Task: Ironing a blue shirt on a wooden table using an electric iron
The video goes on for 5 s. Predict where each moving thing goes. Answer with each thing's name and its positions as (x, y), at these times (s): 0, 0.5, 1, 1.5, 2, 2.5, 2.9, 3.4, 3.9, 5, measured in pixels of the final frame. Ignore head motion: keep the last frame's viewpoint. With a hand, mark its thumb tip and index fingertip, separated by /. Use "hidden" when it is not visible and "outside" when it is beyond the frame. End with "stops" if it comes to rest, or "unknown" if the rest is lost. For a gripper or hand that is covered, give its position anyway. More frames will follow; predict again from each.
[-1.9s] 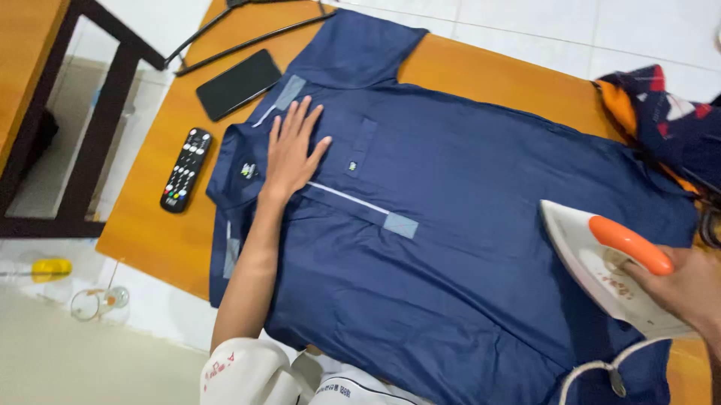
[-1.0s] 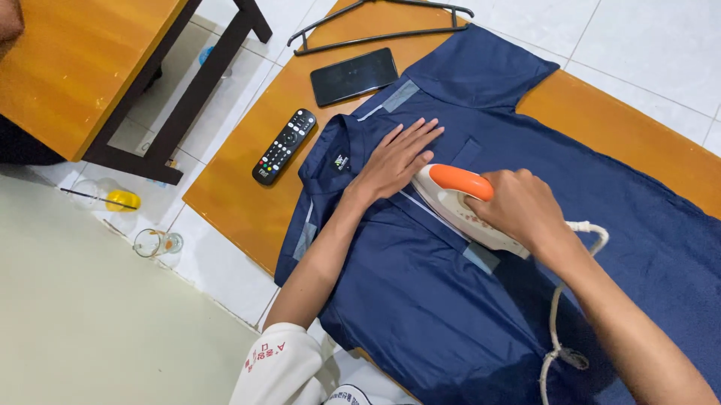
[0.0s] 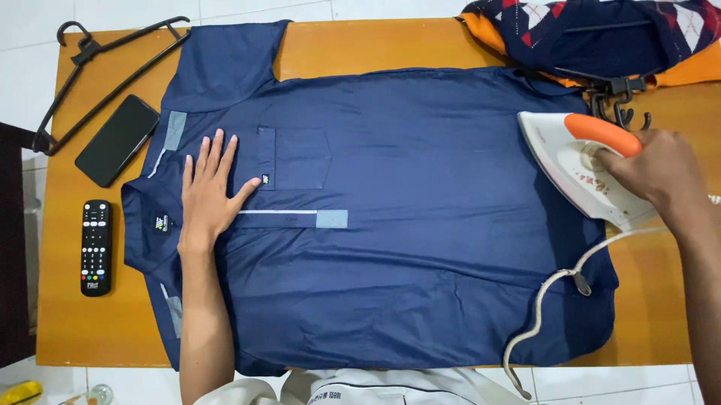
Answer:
white electric iron with orange handle: (589, 164) (461, 167) (259, 165) (255, 158) (264, 158) (271, 167) (278, 145) (293, 127) (367, 120) (560, 159)
left hand: (257, 179)/(234, 137) (250, 177)/(222, 135) (183, 160)/(175, 127) (180, 159)/(178, 130) (179, 163)/(181, 135) (187, 162)/(187, 135) (215, 162)/(197, 137) (218, 161)/(198, 135) stops
right hand: (599, 153)/(628, 158) (469, 162)/(469, 150) (240, 164)/(253, 142) (233, 156)/(250, 132) (244, 161)/(258, 136) (255, 176)/(266, 146) (256, 143)/(280, 121) (268, 121)/(299, 101) (346, 103)/(373, 94) (557, 141)/(587, 136)

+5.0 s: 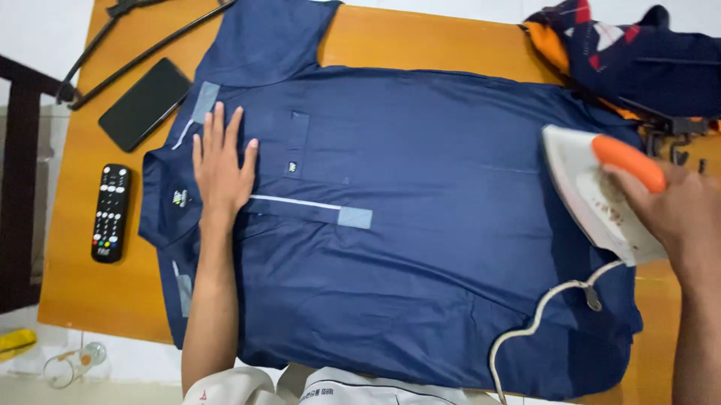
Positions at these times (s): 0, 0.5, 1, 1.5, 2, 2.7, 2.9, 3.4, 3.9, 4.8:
white electric iron with orange handle: (606, 191) (615, 195) (383, 173) (285, 181) stops
left hand: (253, 142)/(239, 110) (253, 144)/(238, 112) (237, 144)/(230, 115) (215, 137)/(224, 120) (219, 141)/(226, 125) stops
right hand: (608, 172)/(639, 172) (615, 178)/(653, 202) (382, 167)/(394, 159) (276, 178)/(286, 158) (284, 178)/(294, 157) stops

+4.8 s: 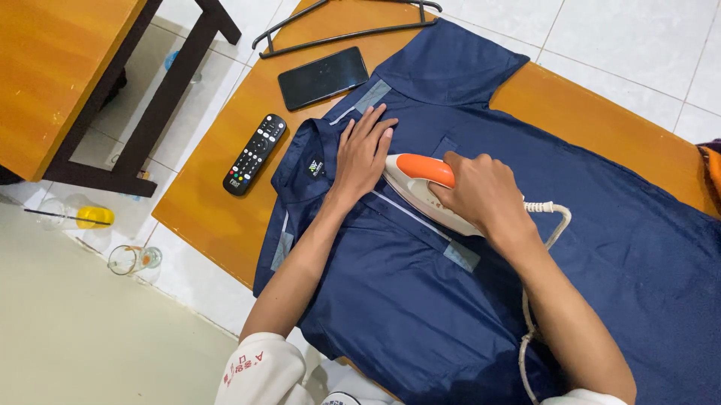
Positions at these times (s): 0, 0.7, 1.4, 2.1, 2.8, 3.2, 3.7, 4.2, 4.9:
white electric iron with orange handle: (435, 192) (434, 192) (522, 239) (701, 367) (639, 307) (452, 196) (434, 168) (548, 243) (681, 344)
left hand: (390, 131)/(398, 121) (389, 131)/(397, 120) (399, 143)/(402, 117) (398, 150)/(401, 123) (390, 142)/(394, 118) (386, 133)/(398, 113) (394, 141)/(396, 112) (414, 164)/(409, 127) (418, 165)/(416, 129)
right hand: (435, 188)/(449, 172) (433, 187)/(447, 171) (538, 240)/(547, 244) outside (659, 308)/(673, 316) (449, 192)/(469, 177) (414, 154)/(445, 144) (538, 234)/(573, 225) (685, 355)/outside

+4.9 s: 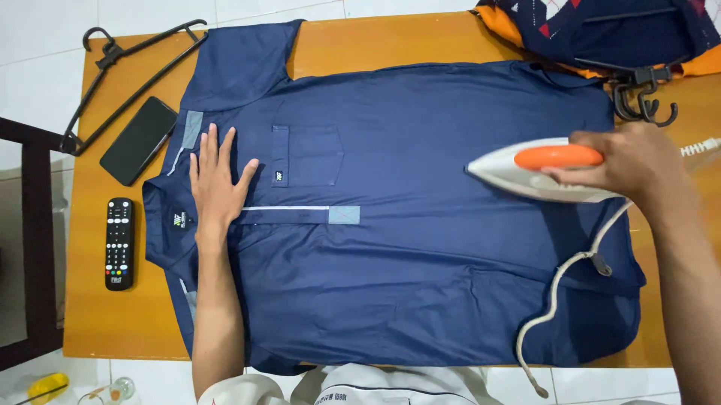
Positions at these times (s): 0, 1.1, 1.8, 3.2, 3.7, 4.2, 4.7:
white electric iron with orange handle: (546, 171) (569, 213) (390, 183) (660, 214) (531, 201) (307, 181) (283, 173)
left hand: (253, 160)/(233, 130) (248, 153)/(227, 120) (226, 140)/(223, 116) (452, 197)/(452, 152) (418, 207)/(418, 160) (305, 253)/(268, 204) (293, 249)/(260, 207)
right hand: (552, 178)/(582, 160) (572, 234)/(604, 222) (385, 187)/(418, 170) (689, 204)/(717, 221) (536, 206)/(556, 179) (303, 182)/(295, 162) (281, 173)/(273, 153)

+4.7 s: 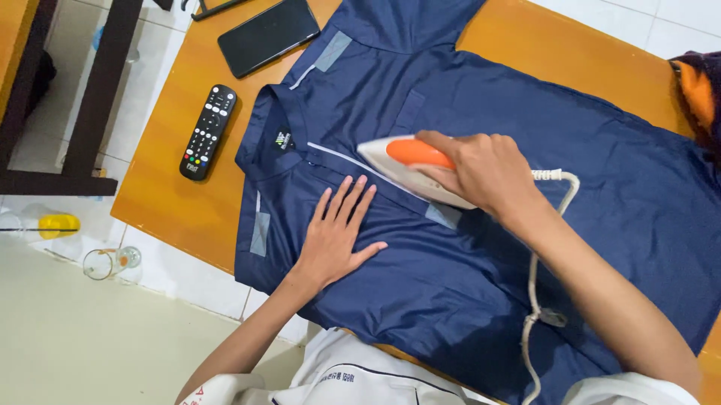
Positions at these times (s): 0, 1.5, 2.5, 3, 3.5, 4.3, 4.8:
white electric iron with orange handle: (422, 168) (707, 306) (467, 181) (396, 162) (416, 166) (617, 197) (718, 266)
left hand: (387, 242)/(376, 188) (399, 112)/(396, 67) (331, 69)/(352, 61) (315, 63)/(346, 53) (350, 79)/(363, 71) (375, 93)/(380, 77) (393, 115)/(392, 74)
right hand: (424, 168)/(420, 141) (709, 301)/outside (464, 186)/(450, 148) (381, 167)/(368, 130) (404, 161)/(396, 124) (622, 176)/(648, 147) outside

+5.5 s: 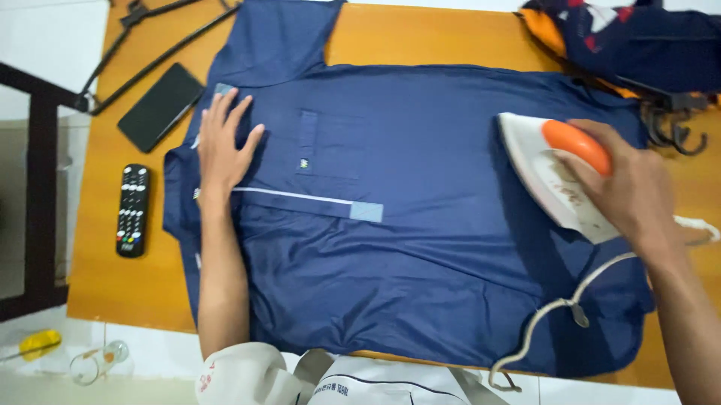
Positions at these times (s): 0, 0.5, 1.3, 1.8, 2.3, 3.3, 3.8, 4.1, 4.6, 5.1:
white electric iron with orange handle: (560, 171) (295, 139) (478, 119) (515, 143) (294, 166) (342, 164) (359, 145) (388, 155) (426, 148) (494, 174)
left hand: (261, 129)/(250, 99) (235, 119)/(230, 95) (237, 130)/(223, 97) (242, 131)/(231, 104) (223, 131)/(228, 108) (230, 137)/(232, 114) (236, 138)/(228, 109) (239, 138)/(228, 108) (241, 138)/(230, 108) (246, 141)/(235, 110)
right hand: (561, 159)/(573, 125) (279, 129)/(265, 103) (471, 94)/(482, 66) (521, 131)/(529, 117) (285, 163)/(285, 135) (343, 152)/(357, 145) (365, 129)/(379, 125) (391, 139)/(411, 130) (434, 133)/(451, 130) (504, 166)/(519, 158)

